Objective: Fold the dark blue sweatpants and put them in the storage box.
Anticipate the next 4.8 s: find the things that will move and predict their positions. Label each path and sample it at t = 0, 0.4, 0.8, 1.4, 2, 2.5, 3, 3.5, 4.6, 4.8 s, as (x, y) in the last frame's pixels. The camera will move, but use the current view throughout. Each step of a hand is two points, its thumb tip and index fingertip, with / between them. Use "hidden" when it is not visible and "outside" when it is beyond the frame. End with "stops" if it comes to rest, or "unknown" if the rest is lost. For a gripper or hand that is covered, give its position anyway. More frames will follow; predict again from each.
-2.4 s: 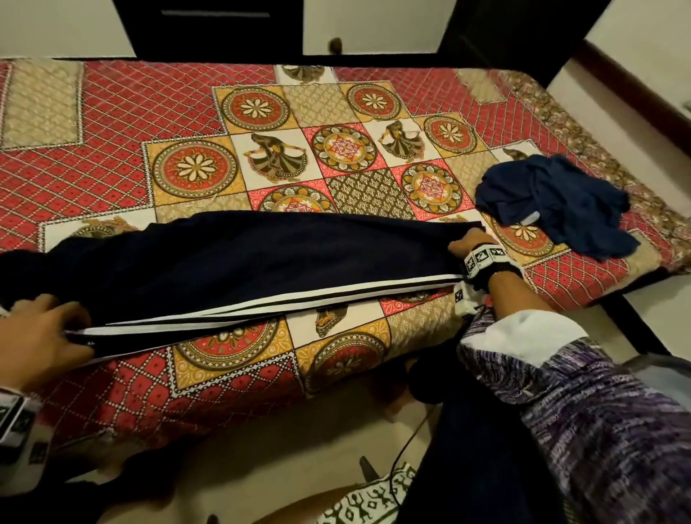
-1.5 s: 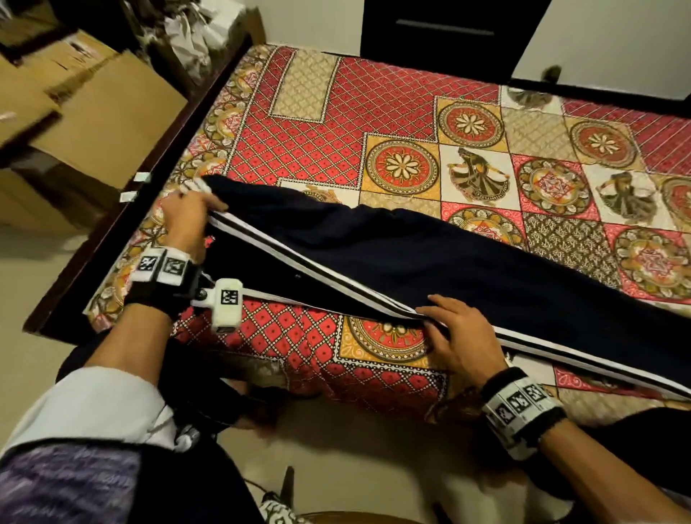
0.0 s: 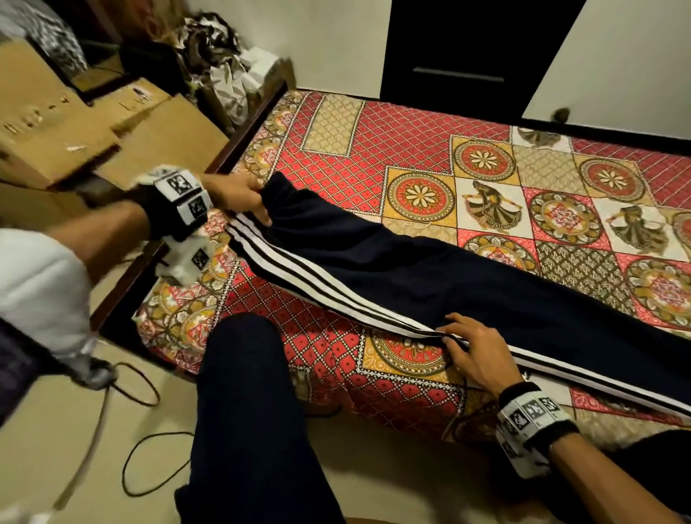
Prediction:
dark blue sweatpants with white stripes: (453, 294) (447, 290) (436, 290) (431, 292) (426, 291) (426, 291) (447, 291) (457, 299) (462, 298) (462, 295)
left hand: (269, 224)/(263, 210) (255, 261)/(248, 267) (273, 226)/(252, 230) (258, 235)/(229, 234) (381, 282)/(383, 253) (414, 284)/(411, 256) (444, 330)/(455, 295) stops
right hand: (446, 341)/(438, 332) (442, 338)/(438, 334) (451, 340)/(446, 326) (446, 341)/(442, 312) (511, 322)/(530, 301) (582, 324)/(612, 313) outside outside outside outside

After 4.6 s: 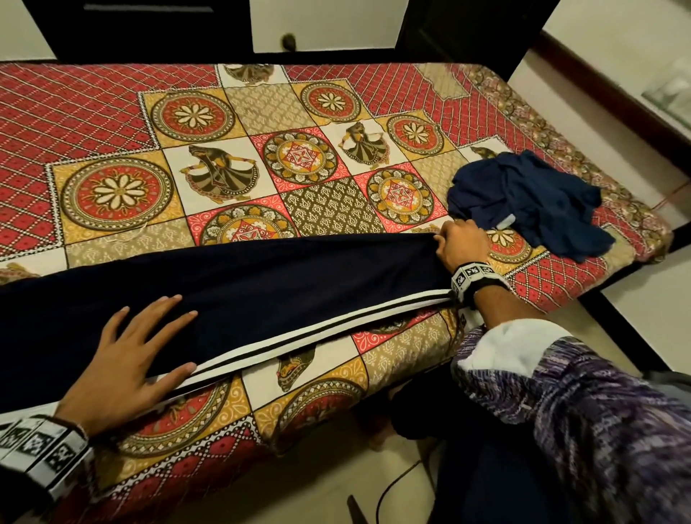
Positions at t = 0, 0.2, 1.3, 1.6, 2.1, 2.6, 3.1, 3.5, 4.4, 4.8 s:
dark blue sweatpants with white stripes: (211, 308) (205, 307) (65, 365) (63, 342) (60, 349) (55, 347) (49, 357) (40, 356) (50, 356) (48, 359)
left hand: (191, 365)/(192, 311) (190, 367)/(192, 311) outside/(48, 287) outside outside outside outside outside outside outside
right hand: (440, 240)/(448, 242) (446, 239)/(457, 238) outside (4, 357)/outside (112, 373)/(126, 335) (213, 369)/(203, 339) (186, 395)/(171, 371) (152, 398)/(166, 379) (143, 370)/(179, 312) (152, 377)/(196, 322)

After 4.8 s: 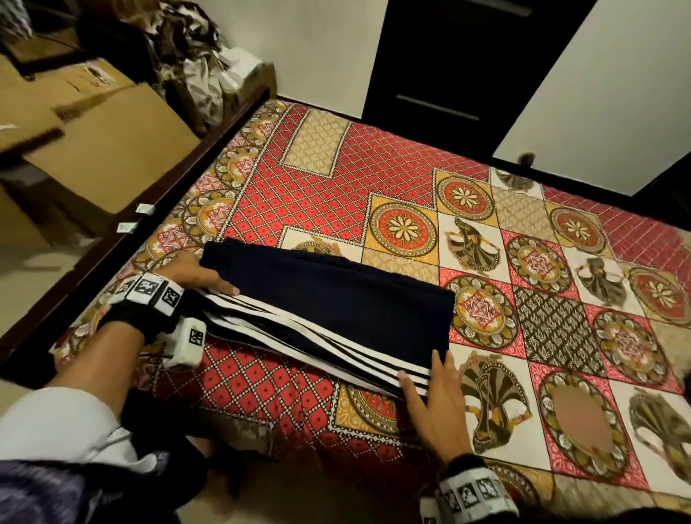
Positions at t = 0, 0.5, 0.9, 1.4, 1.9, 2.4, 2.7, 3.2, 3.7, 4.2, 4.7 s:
dark blue sweatpants with white stripes: (324, 311) (331, 316) (369, 316) outside hidden hidden hidden outside outside outside outside
left hand: (232, 296)/(209, 275) (242, 284)/(233, 296) (280, 254)/(275, 264) (688, 395)/(571, 349) outside outside outside outside outside outside outside
right hand: (406, 371)/(434, 349) (417, 339)/(415, 344) (483, 335)/(462, 334) outside unknown

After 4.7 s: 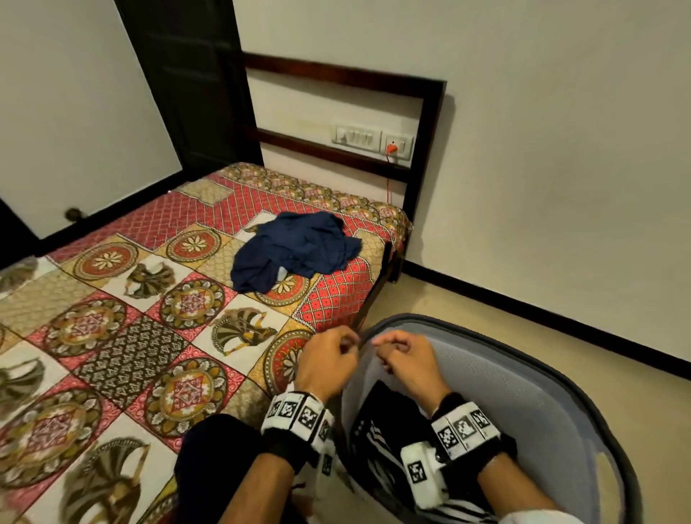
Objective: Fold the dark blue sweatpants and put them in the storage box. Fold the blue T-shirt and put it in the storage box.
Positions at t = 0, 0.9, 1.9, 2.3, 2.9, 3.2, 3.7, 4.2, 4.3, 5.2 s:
blue T-shirt: (295, 248) (285, 240) (269, 226) (202, 255) outside outside outside outside outside outside
left hand: (359, 348)/(361, 343) (262, 292)/(252, 278) (208, 254)/(230, 259) (119, 228)/(133, 227) outside outside unknown
right hand: (381, 352)/(372, 350) (300, 252)/(319, 227) (216, 237)/(218, 232) (171, 266)/(168, 273) (35, 385)/(44, 374) outside outside unknown

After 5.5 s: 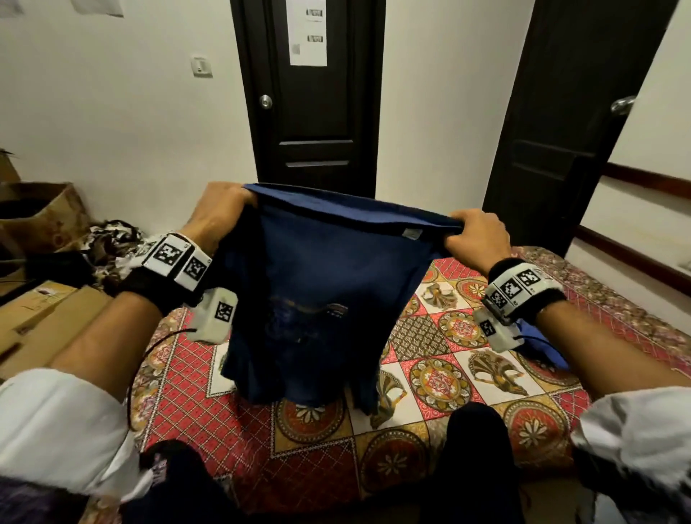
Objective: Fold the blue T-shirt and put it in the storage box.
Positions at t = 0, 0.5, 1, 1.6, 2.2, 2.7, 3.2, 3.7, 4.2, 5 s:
blue T-shirt: (324, 286) (333, 371) (342, 376) (367, 367) (363, 347) (335, 322) (298, 267) (295, 206) (320, 332) (318, 340)
left hand: (257, 204)/(263, 208) (365, 279)/(364, 282) (390, 354)/(383, 319) (316, 367)/(321, 369) (265, 369)/(274, 364) (199, 346)/(206, 335) (177, 224)/(177, 223) (178, 210)/(187, 197) (246, 398)/(254, 387) (242, 392)/(218, 402)
right hand: (450, 242)/(443, 234) (342, 316)/(349, 311) (400, 293)/(387, 299) (412, 276)/(423, 287) (461, 222)/(461, 221) (444, 244)/(440, 241) (386, 173)/(380, 178) (417, 172)/(408, 170) (430, 357)/(425, 352) (428, 367)/(432, 368)

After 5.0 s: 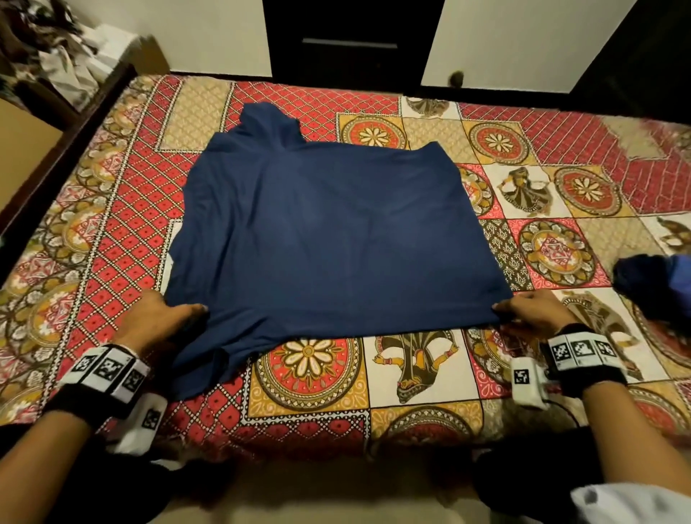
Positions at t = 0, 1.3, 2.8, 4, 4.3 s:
blue T-shirt: (329, 243) (331, 260) (326, 267) stops
left hand: (207, 307)/(174, 312) (224, 341)/(202, 335) (157, 296)/(149, 317) (167, 330)/(167, 338) (143, 330)/(143, 340)
right hand: (496, 311)/(502, 312) (505, 347)/(522, 355) (513, 343)/(524, 335) (517, 357)/(527, 353) (514, 314)/(525, 315)

